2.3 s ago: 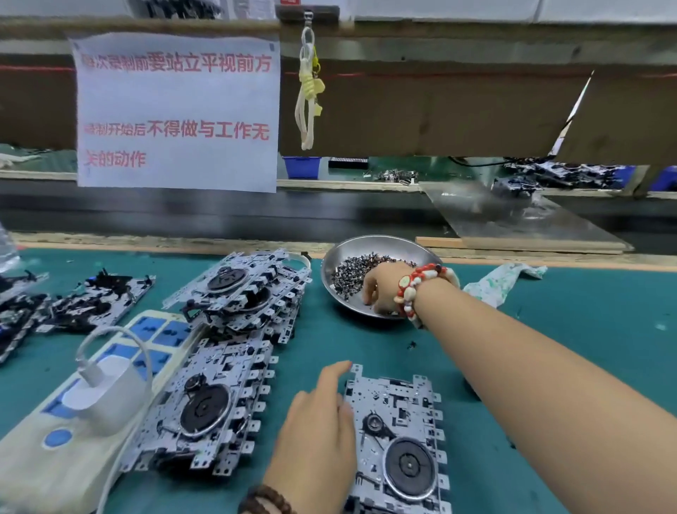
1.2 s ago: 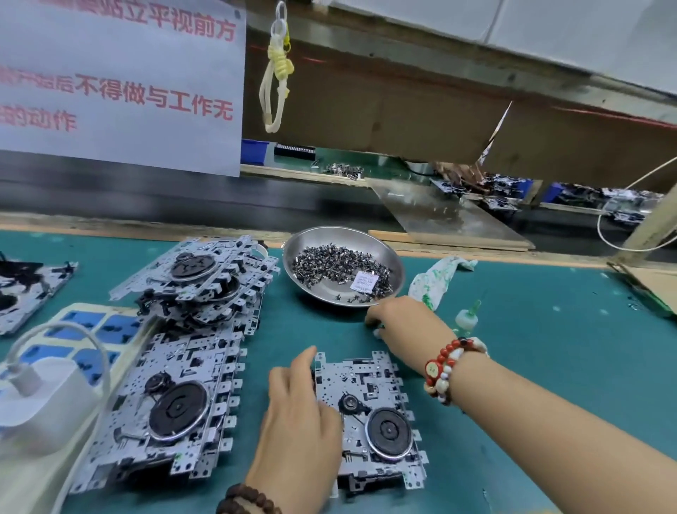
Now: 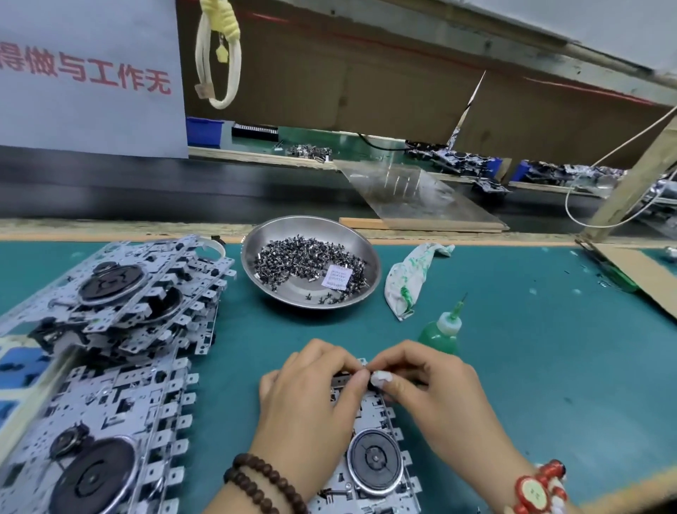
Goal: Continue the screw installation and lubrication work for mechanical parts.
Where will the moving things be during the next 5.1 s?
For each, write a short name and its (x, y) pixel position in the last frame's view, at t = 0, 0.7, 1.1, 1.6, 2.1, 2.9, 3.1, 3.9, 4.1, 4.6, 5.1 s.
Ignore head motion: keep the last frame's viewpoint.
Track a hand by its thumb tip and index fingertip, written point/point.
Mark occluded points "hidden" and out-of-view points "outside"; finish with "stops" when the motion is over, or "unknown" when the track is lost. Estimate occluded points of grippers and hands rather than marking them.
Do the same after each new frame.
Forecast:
metal cassette mechanism with black flywheel: (362, 445) (359, 447) (359, 448) (358, 451) (357, 452) (357, 447) (358, 448) (358, 447) (359, 444) (359, 443) (370, 399)
left hand: (371, 363)/(370, 383) (368, 366)/(367, 385) (355, 365)/(361, 383) (354, 366)/(359, 385) (359, 373)/(361, 387) (360, 377)/(365, 390) (359, 378)/(364, 391) (358, 378)/(358, 391) (360, 372)/(369, 351) (351, 388)/(378, 379) (338, 337)/(379, 338)
right hand: (368, 376)/(365, 380) (365, 381)/(365, 380) (365, 380)/(368, 385) (358, 379)/(361, 382) (357, 379)/(359, 385) (356, 383)/(358, 383) (359, 387)/(356, 381) (360, 391)/(355, 381) (360, 389)/(355, 372) (364, 387)/(360, 366) (422, 367)/(442, 323)

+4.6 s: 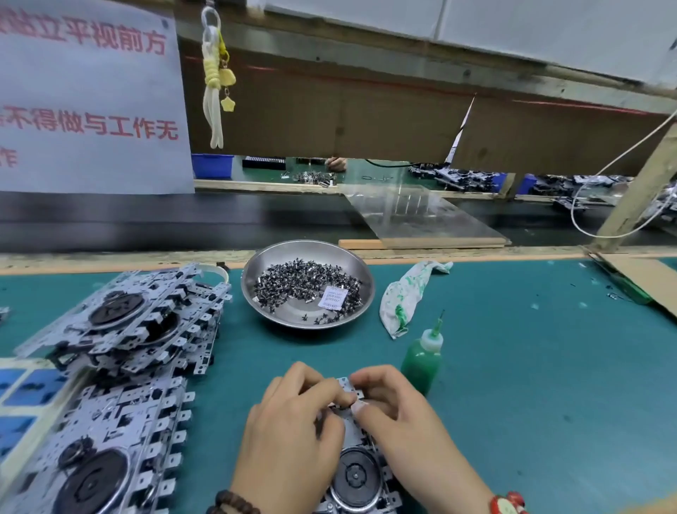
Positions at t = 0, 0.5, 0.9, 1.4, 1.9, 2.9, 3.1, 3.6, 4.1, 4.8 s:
metal cassette mechanism with black flywheel: (345, 461) (358, 417) (369, 395) (377, 407) (372, 413) (377, 412) stops
green squeeze bottle with needle tip: (421, 365) (421, 365) (438, 309) (452, 305) (452, 322) (444, 327) stops
left hand: (336, 406)/(361, 396) (327, 356)/(364, 357) (340, 332)/(360, 330) (360, 350)/(361, 360) (353, 354)/(359, 365) stops
right hand: (350, 405)/(345, 384) (409, 385)/(426, 340) (439, 321)/(421, 306) (446, 320)/(449, 298) (448, 326)/(439, 317) (434, 325)/(436, 322) stops

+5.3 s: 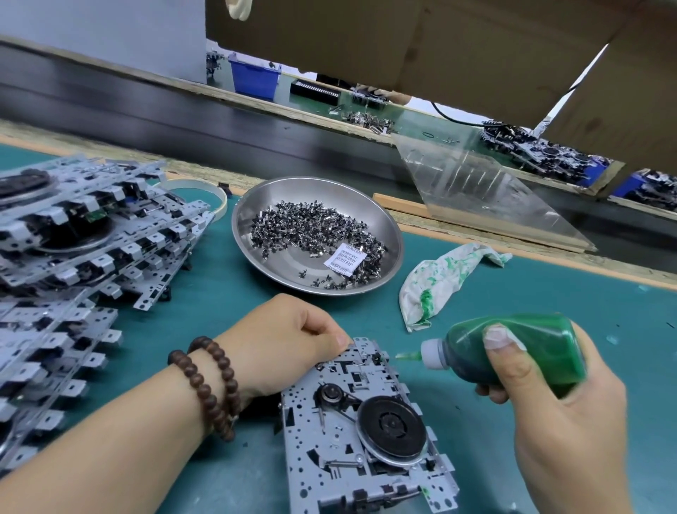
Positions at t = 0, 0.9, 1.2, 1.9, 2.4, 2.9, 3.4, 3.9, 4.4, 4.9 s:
metal cassette mechanism with black flywheel: (363, 422) (364, 428) (367, 426) (366, 425) (365, 424) (364, 424) (364, 424) (351, 395) (395, 312) (554, 255)
green squeeze bottle with needle tip: (506, 350) (457, 360) (448, 364) (439, 375) (451, 375) (448, 374) (453, 372) (493, 352) (473, 365) (452, 351)
left hand: (351, 336)/(356, 352) (362, 327)/(356, 346) (363, 325)/(357, 346) (362, 325)/(357, 344) (361, 323)/(356, 342) (362, 321)/(355, 344) (362, 322)/(355, 343) (344, 308)/(354, 320) (386, 231)/(408, 249) (557, 162)/(562, 184)
right hand: (491, 334)/(497, 341) (437, 341)/(441, 356) (419, 355)/(431, 366) (448, 375)/(415, 359) (446, 389)/(417, 350) (432, 383)/(419, 351) (407, 380)/(425, 359) (531, 306)/(476, 341) (434, 386)/(448, 338) outside/(612, 279)

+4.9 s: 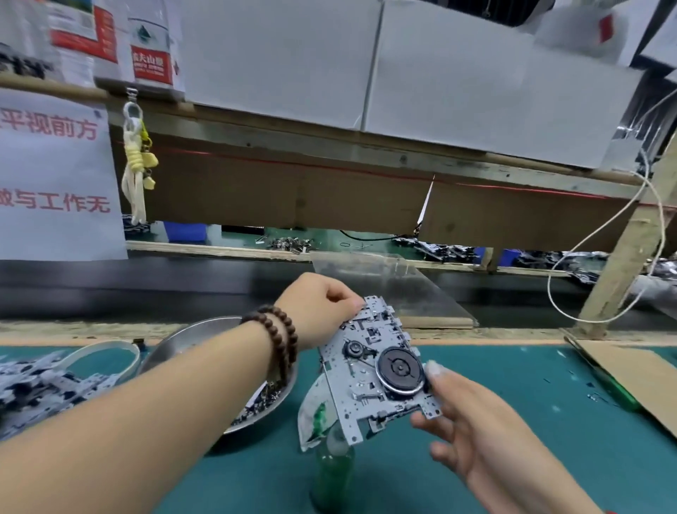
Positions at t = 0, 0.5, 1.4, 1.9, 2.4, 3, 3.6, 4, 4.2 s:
metal cassette mechanism with black flywheel: (377, 364) (379, 331) (358, 259) (358, 259) (358, 259) (358, 259) hidden hidden hidden
metal cassette mechanism with black flywheel: (21, 382) (21, 382) (21, 382) (21, 382) (21, 382) (21, 382) (18, 373) (151, 376) outside
left hand: (365, 294)/(370, 309) (358, 333)/(355, 336) (329, 300)/(329, 284) (246, 476)/(262, 462) (220, 433)/(227, 415) (196, 375)/(204, 357) (63, 381)/(14, 327) (190, 380)/(185, 299) outside/(212, 442)
right hand: (429, 375)/(396, 382) (404, 336)/(397, 341) (374, 321)/(382, 339) outside outside outside outside outside outside

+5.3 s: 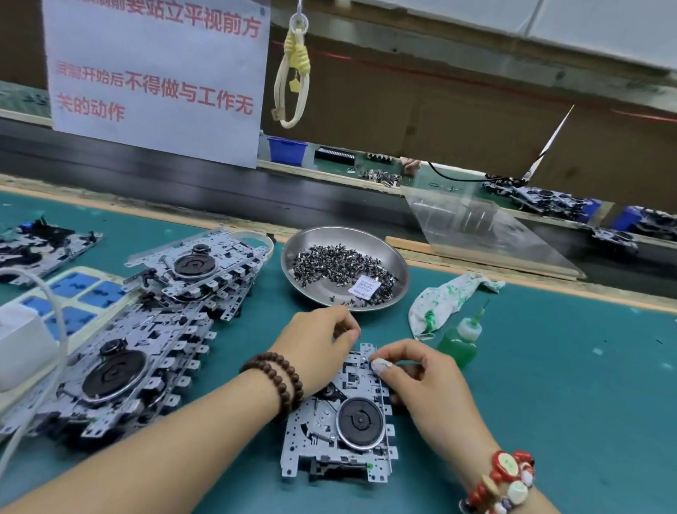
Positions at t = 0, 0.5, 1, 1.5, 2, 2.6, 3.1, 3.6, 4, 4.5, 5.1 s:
metal cassette mechanism with black flywheel: (341, 413) (342, 423) (343, 418) (348, 422) (354, 421) (354, 418) (363, 409) (383, 407) (386, 416) (388, 420) (391, 419)
green squeeze bottle with needle tip: (458, 346) (458, 346) (458, 346) (458, 346) (458, 346) (458, 346) (458, 346) (472, 327) (484, 310) (472, 319) (473, 326)
left hand: (358, 322)/(364, 330) (369, 345)/(368, 351) (369, 354)/(363, 359) (370, 352)/(363, 358) (364, 355)/(385, 358) (357, 338)/(360, 334) (364, 339)/(361, 341) (379, 347)/(380, 351) (376, 349)/(379, 355) stops
right hand: (370, 360)/(370, 365) (365, 358)/(365, 363) (364, 357)/(364, 359) (366, 365)/(364, 358) (369, 359)/(372, 348) (374, 298)/(363, 290) (440, 366)/(473, 322) (458, 325)/(468, 309) (489, 306)/(479, 296) (473, 313)/(461, 310) (469, 321)/(465, 318)

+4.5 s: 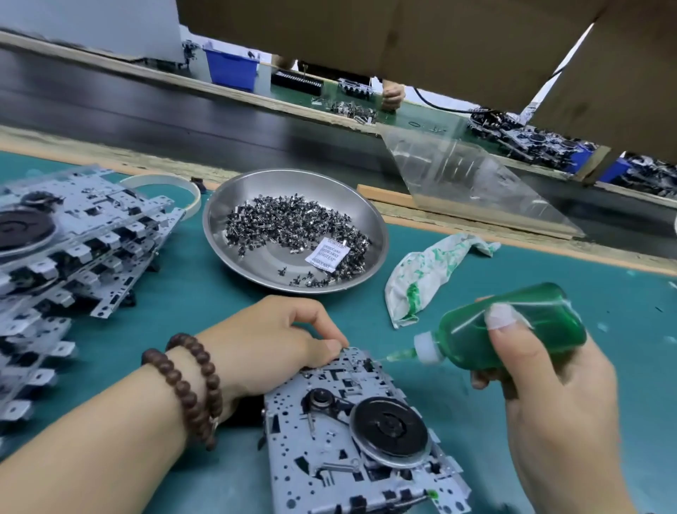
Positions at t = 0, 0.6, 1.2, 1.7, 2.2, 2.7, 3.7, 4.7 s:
metal cassette mechanism with black flywheel: (358, 429) (359, 429) (358, 430) (357, 430) (358, 431) (347, 450) (366, 439) (365, 438)
green squeeze bottle with needle tip: (502, 329) (487, 335) (493, 337) (495, 336) (494, 337) (463, 349) (414, 384) (404, 402)
left hand: (343, 348)/(346, 359) (342, 349)/(346, 359) (344, 349)/(349, 356) (342, 350)/(346, 358) (343, 350)/(348, 358) (352, 346)/(354, 350) (342, 334)/(359, 339) (340, 331)/(358, 336)
right hand: (517, 327)/(474, 302) (491, 326)/(476, 313) (496, 322)/(475, 311) (485, 319)/(473, 315) (481, 315)/(477, 313) (471, 317)/(458, 332) (428, 330)/(411, 345) (413, 334)/(394, 356)

